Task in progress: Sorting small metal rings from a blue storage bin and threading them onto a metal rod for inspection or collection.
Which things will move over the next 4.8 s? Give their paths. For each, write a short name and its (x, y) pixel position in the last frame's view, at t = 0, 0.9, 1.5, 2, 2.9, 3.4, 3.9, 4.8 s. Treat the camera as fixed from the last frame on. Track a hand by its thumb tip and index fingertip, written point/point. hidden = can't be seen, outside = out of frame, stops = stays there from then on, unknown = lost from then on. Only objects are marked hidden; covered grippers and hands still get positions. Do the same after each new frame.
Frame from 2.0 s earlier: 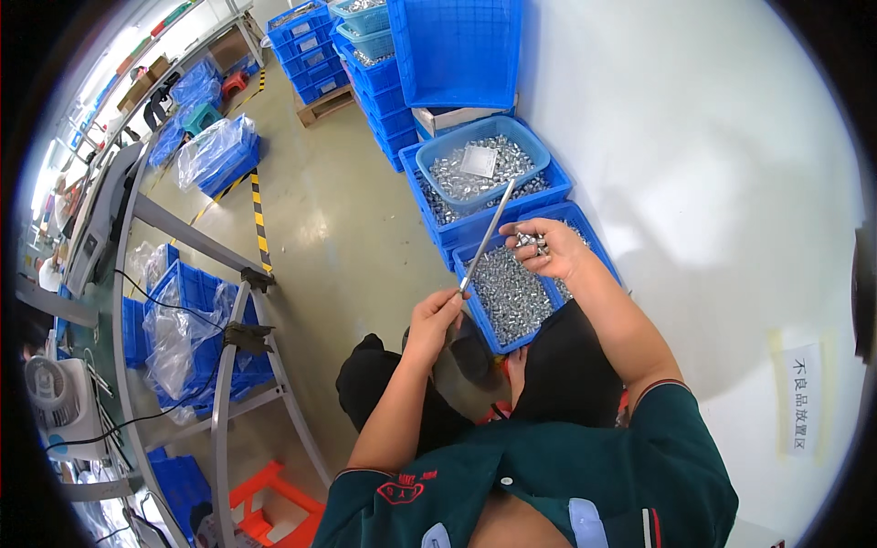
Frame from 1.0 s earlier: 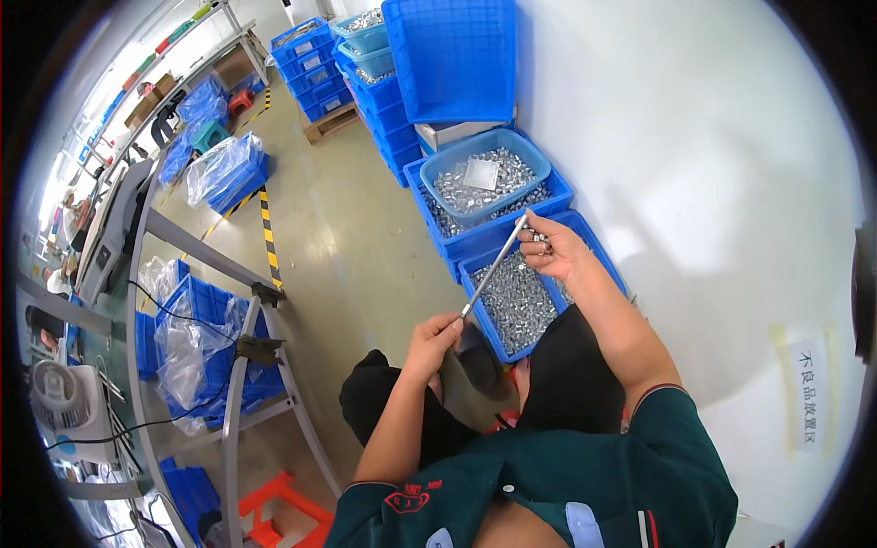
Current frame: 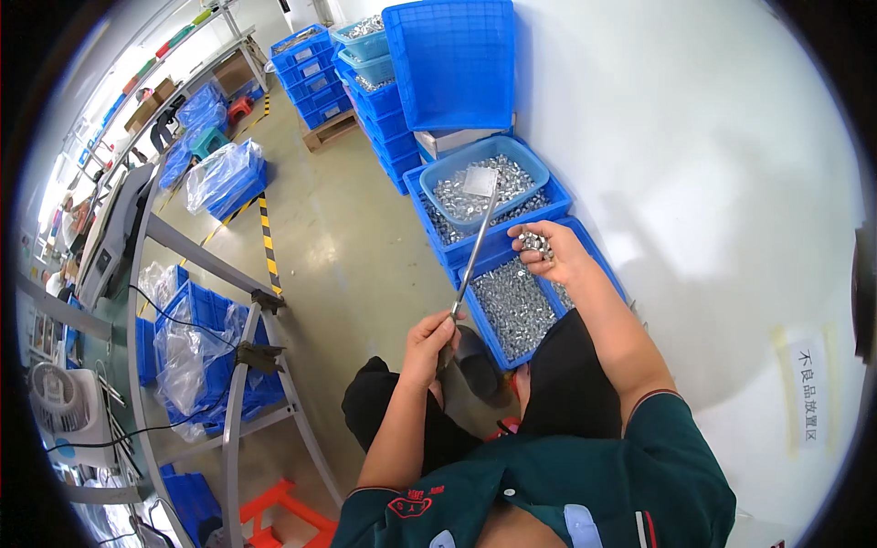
metal rod: (474, 258) (495, 279) stops
right hand: (528, 227)/(517, 233) (538, 205)/(522, 216) (533, 214)/(527, 220) (535, 216)/(524, 219) (538, 216)/(525, 221) (537, 220)/(529, 225) (536, 223)/(527, 223) (529, 216)/(521, 218)

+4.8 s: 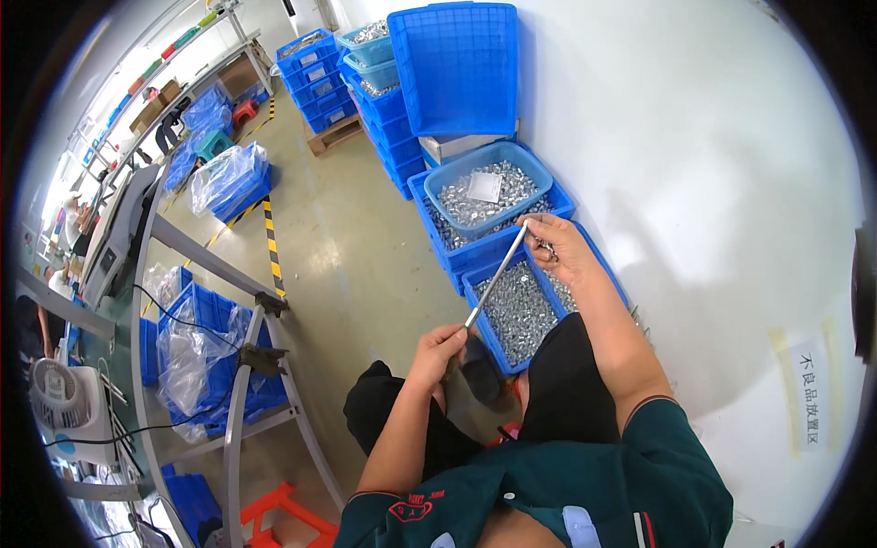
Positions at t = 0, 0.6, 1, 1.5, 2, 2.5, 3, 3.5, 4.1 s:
metal rod: (493, 282) (489, 261) (486, 271) (499, 282) (498, 286) (494, 276) (494, 286) (487, 264) (490, 277)
left hand: (465, 331)/(474, 333) (468, 313)/(478, 314) (461, 323)/(470, 324) (466, 332)/(474, 333) (463, 334)/(471, 335) (465, 327)/(475, 327) (460, 333)/(467, 331) (462, 318)/(472, 319) (459, 329)/(467, 330)
right hand: (532, 221)/(523, 224) (522, 241)/(515, 251) (528, 228)/(522, 237) (541, 213)/(532, 227) (538, 226)/(534, 235) (544, 216)/(530, 221) (530, 228)/(527, 235) (526, 233)/(514, 247) (530, 220)/(523, 235)

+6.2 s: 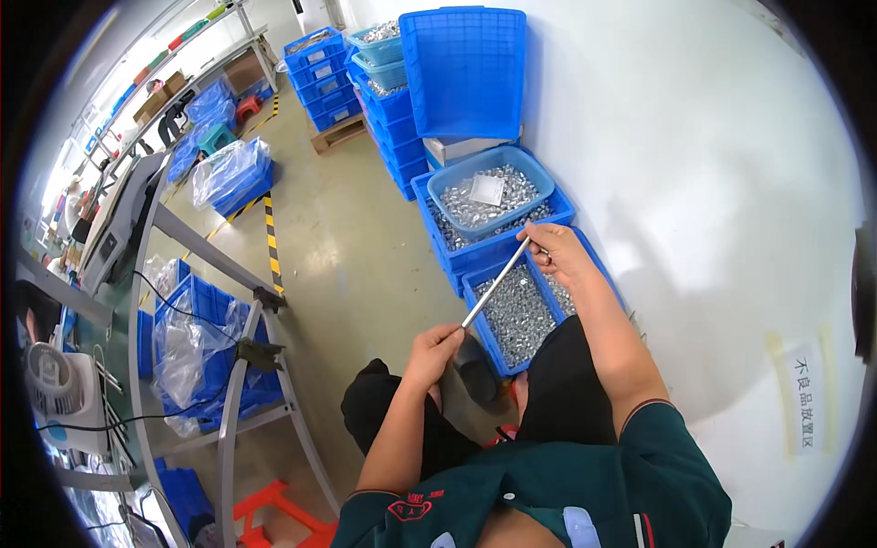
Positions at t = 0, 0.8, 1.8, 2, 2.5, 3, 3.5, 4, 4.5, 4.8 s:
metal rod: (493, 285) (487, 276) (481, 264) (485, 272) (496, 284) (494, 283) (494, 273) (490, 272) (491, 286) (492, 289)
handful of small metal rings: (544, 252) (541, 252) (528, 269) (536, 258) (546, 250) (542, 249) (543, 250) (544, 252) stops
right hand: (529, 225)/(521, 240) (533, 227)/(526, 235) (512, 253)/(501, 261) (526, 237)/(518, 242) (539, 217)/(529, 229) (531, 220)/(523, 227) (504, 252)/(501, 261) (534, 231)/(526, 235) stops

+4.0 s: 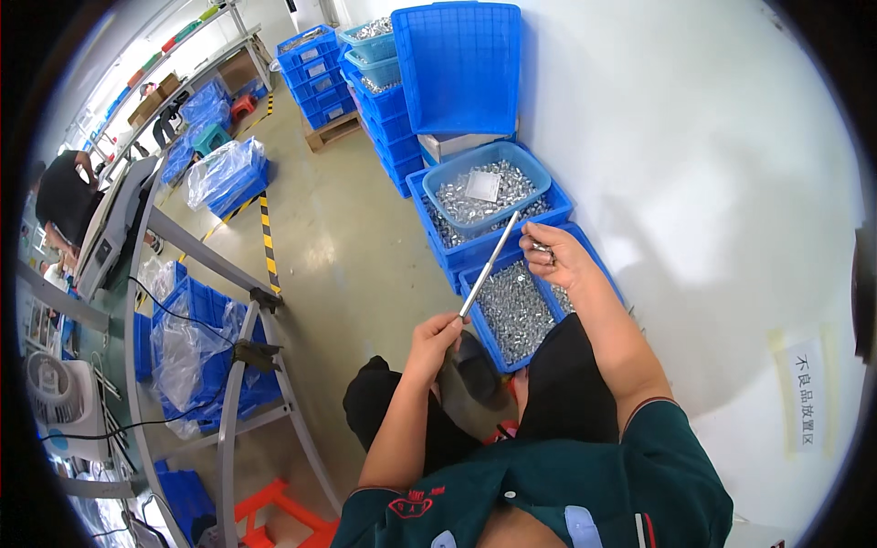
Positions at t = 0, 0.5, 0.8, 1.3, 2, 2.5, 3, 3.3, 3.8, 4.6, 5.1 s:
handful of small metal rings: (541, 249) (544, 246) (547, 249) (549, 242) (570, 251) (686, 418) (645, 319) (558, 249) (548, 249) stops
right hand: (531, 228)/(523, 232) (529, 224)/(526, 228) (526, 228)/(525, 228) (539, 217)/(528, 220) (563, 224)/(551, 225) (679, 402)/(674, 394) (640, 299)/(632, 298) (548, 221)/(542, 230) (537, 217)/(537, 227) (538, 222)/(530, 228) (541, 215)/(530, 221)

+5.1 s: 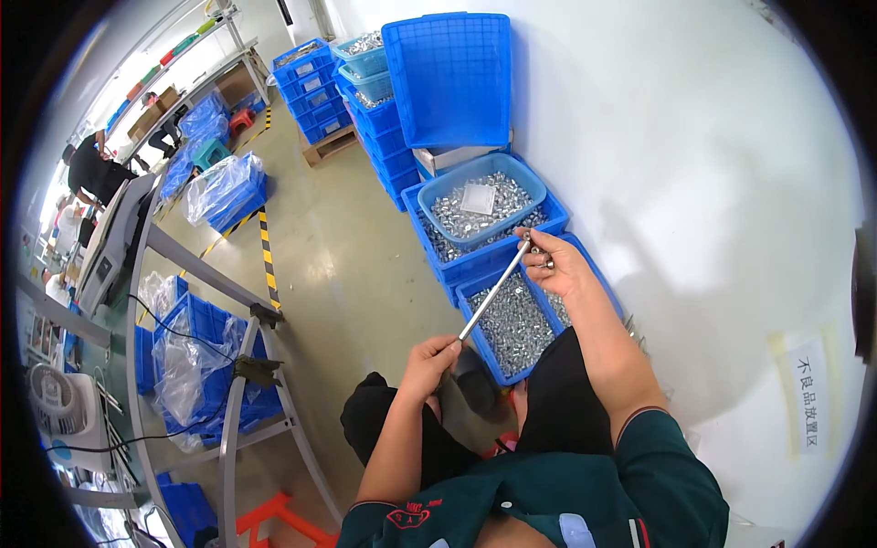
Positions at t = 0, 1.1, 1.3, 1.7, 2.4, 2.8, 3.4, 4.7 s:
metal rod: hidden (482, 289) (485, 274) (514, 232) (523, 230) (527, 243) (509, 290) (487, 281)
handful of small metal rings: (543, 256) (546, 253) (541, 266) (541, 290) (562, 278) (573, 258) (568, 257) (539, 261)
right hand: (534, 228)/(523, 234) (536, 231)/(525, 231) (530, 243)/(521, 247) (524, 277)/(519, 280) (542, 261)/(537, 263) (568, 235)/(561, 244) (559, 232)/(552, 235) (530, 241)/(523, 246)

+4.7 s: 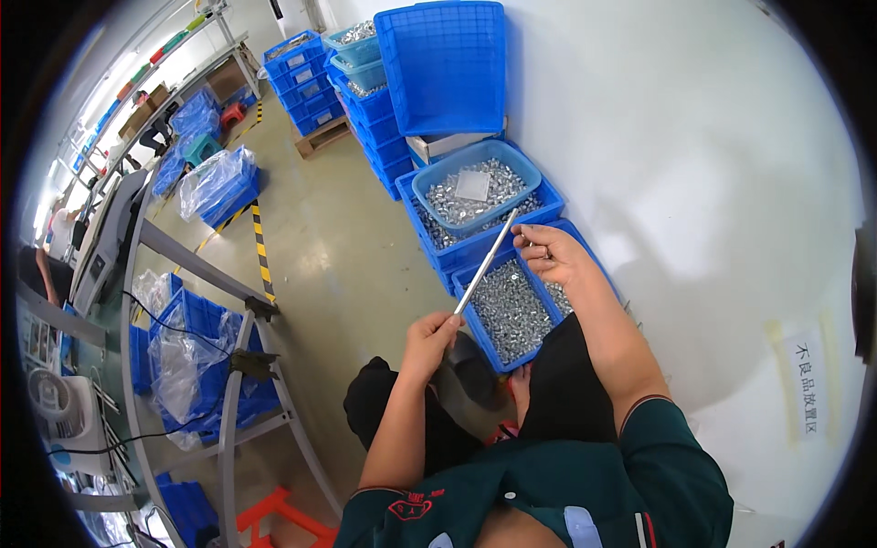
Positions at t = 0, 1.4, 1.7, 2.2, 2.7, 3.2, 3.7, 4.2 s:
handful of small metal rings: (536, 247) hidden (514, 264) (518, 262) (521, 261) (531, 247) (541, 245) (517, 270)
right hand: (526, 226)/(520, 232) (494, 241)/(500, 251) (495, 242)/(486, 251) (493, 246)/(486, 249) (512, 239)/(505, 249) (521, 221)/(514, 231) (526, 217)/(521, 231) (498, 242)/(490, 255)

